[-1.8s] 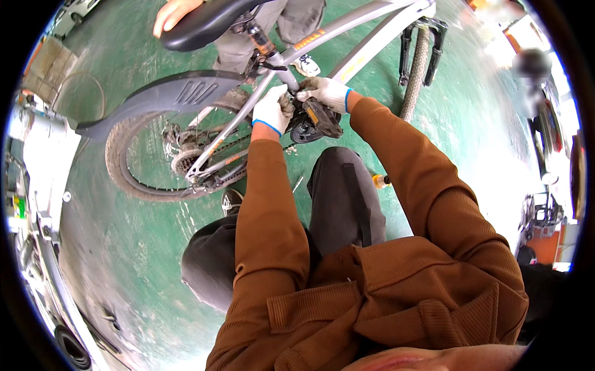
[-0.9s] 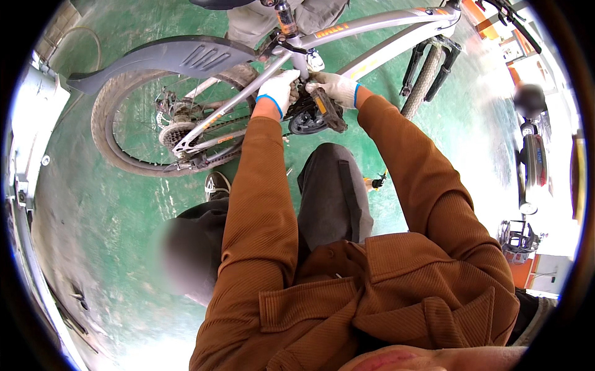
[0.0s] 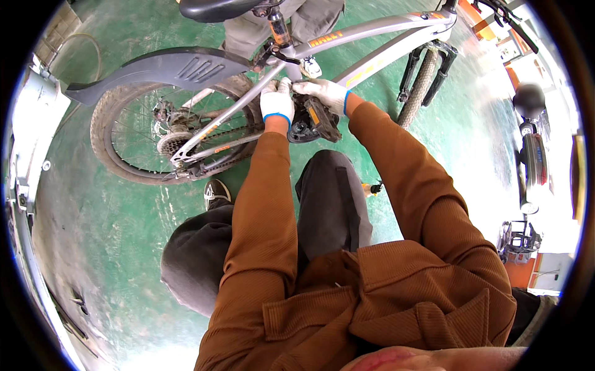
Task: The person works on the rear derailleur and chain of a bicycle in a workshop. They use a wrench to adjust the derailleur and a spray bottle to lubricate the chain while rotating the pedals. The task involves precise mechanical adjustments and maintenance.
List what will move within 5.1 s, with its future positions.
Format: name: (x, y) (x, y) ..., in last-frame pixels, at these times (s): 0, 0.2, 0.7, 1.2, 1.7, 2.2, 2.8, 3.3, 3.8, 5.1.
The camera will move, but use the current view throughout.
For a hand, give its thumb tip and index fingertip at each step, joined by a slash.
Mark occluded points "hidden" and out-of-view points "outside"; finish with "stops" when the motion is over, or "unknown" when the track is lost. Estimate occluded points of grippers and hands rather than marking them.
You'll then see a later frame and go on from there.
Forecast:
ratchet wrench with black grip and long extension: (296, 193) (296, 193) (296, 193) (296, 193) (296, 193) (296, 193) (296, 193) (296, 193) (296, 193) (273, 189)
left hand: (286, 78)/(288, 84) (286, 78)/(289, 86) (287, 82)/(288, 89) (289, 81)/(288, 92) (284, 88)/(282, 94) (286, 87)/(287, 97) (288, 91)/(286, 96) (288, 93)/(285, 96) (279, 93)/(278, 98) (295, 92)/(298, 98)
right hand: (294, 88)/(290, 90) (295, 86)/(292, 91) (294, 84)/(294, 94) (300, 86)/(300, 88) (294, 83)/(299, 74) (292, 83)/(301, 75) (308, 84)/(289, 89) (334, 92)/(324, 86) (286, 165)/(286, 163) (309, 191)/(302, 184)

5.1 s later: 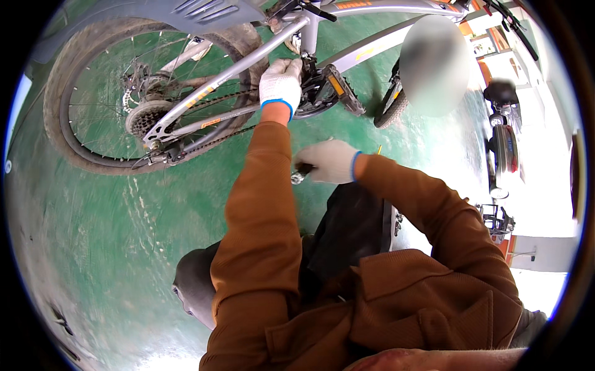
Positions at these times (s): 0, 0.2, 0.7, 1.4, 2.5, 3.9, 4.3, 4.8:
ratchet wrench with black grip and long extension: (300, 173) (325, 176) (339, 176) (450, 145) (226, 127) (219, 111) (227, 109) (225, 130)
left hand: (297, 61)/(298, 69) (298, 61)/(299, 70) (289, 62)/(284, 65) (298, 63)/(291, 70) (308, 71)/(310, 79) (301, 55)/(306, 59) (305, 58)/(307, 63) (309, 61)/(316, 68)
right hand: (311, 174)/(300, 167) (346, 177)/(332, 164) (351, 181)/(341, 167) (412, 139)/(417, 111) (225, 125)/(231, 113) (220, 119)/(219, 116) (225, 121)/(224, 116) (235, 133)/(223, 123)

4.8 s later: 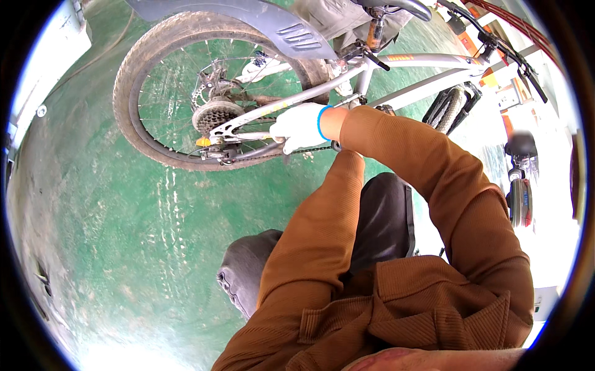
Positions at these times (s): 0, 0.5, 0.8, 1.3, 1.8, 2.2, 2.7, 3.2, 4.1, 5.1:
ratchet wrench with black grip and long extension: (286, 142) (290, 130) (292, 130) (293, 131) (295, 130) (295, 127) (294, 130) (293, 130) (293, 126) (279, 120)
left hand: (357, 101)/(361, 109) (358, 103)/(363, 111) (346, 98)/(351, 110) (353, 101)/(355, 109) (350, 107)/(352, 115) (350, 102)/(352, 109) (348, 103)/(349, 109) (346, 102)/(347, 107) (344, 107)/(344, 111) (264, 126)/(241, 127)
right hand: (291, 149)/(280, 138) (302, 132)/(295, 127) (297, 124)/(294, 120) (305, 125)/(304, 124) (301, 120)/(305, 120) (307, 119)/(308, 115) (307, 122)/(305, 119) (299, 114)/(296, 112) (301, 114)/(301, 113) (298, 110)/(293, 112)

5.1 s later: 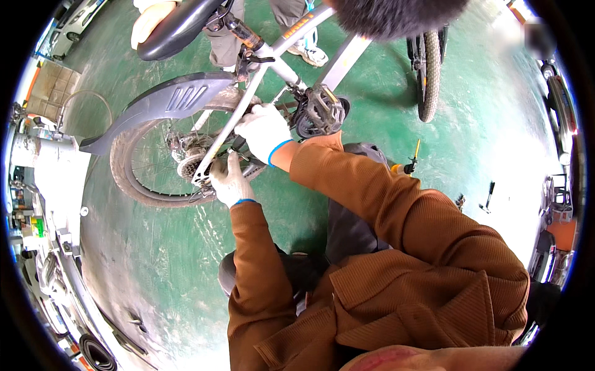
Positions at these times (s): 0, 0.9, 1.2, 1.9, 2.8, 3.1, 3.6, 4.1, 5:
ratchet wrench with black grip and long extension: (240, 144) (247, 139) (248, 140) (249, 158) (250, 165) (249, 171) (253, 160) (262, 153) (271, 152)
left hand: (231, 155)/(220, 160) (236, 138)/(247, 140) (238, 141)/(251, 143) (244, 151)/(254, 155) (251, 155)/(258, 158) (250, 156)/(257, 158) (238, 149)/(257, 161) (249, 158)/(251, 171) (262, 157)/(261, 168)
right hand: (245, 131)/(245, 134) (309, 67)/(305, 59) (309, 87)/(298, 72) (314, 85)/(315, 84) (306, 92)/(311, 90) (317, 93)/(324, 93) (324, 98)/(325, 92) (318, 96)/(323, 96) (313, 96)/(326, 95)

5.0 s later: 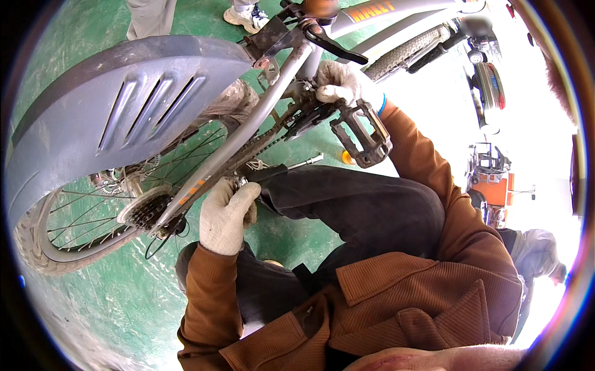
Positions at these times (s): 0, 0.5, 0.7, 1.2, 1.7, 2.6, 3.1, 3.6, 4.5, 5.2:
ratchet wrench with black grip and long extension: (262, 174) (296, 171) (295, 182) (243, 209) (236, 161) (239, 156) (237, 156) (239, 154) (257, 194) hidden
left hand: (252, 184)/(247, 198) (304, 192)/(282, 182) (299, 180)/(278, 186) (256, 190)/(253, 189) (220, 171)/(221, 174) (215, 157)/(233, 170) (221, 169)/(222, 166) (224, 163)/(227, 158) (249, 203)/(244, 195) (285, 83)/(284, 76)
right hand: (315, 92)/(326, 91) (313, 90)/(321, 93) (312, 89)/(320, 94) (306, 86)/(306, 90) (308, 87)/(310, 90) (309, 86)/(309, 90) (309, 86)/(311, 89) (309, 86)/(310, 89) (306, 83)/(306, 86) (304, 85)/(308, 90)

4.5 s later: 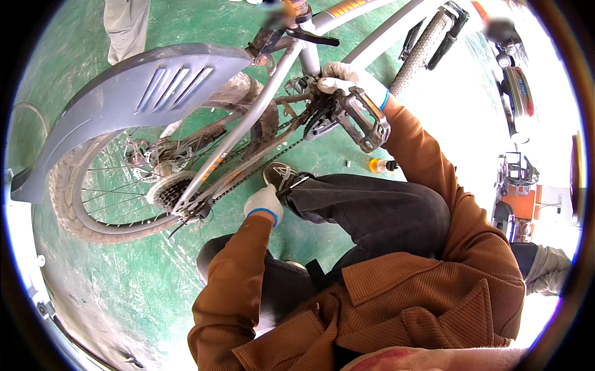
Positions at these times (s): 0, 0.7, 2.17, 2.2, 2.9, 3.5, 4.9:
ratchet wrench with black grip and long extension: (282, 191) hidden hidden hidden hidden (246, 191) (246, 191)
left hand: (275, 201)/(271, 193) (300, 86)/(300, 79) (295, 76)/(298, 86) (295, 76)/(298, 85) (299, 75)/(296, 82) (297, 77)/(299, 80) (308, 92)/(306, 93)

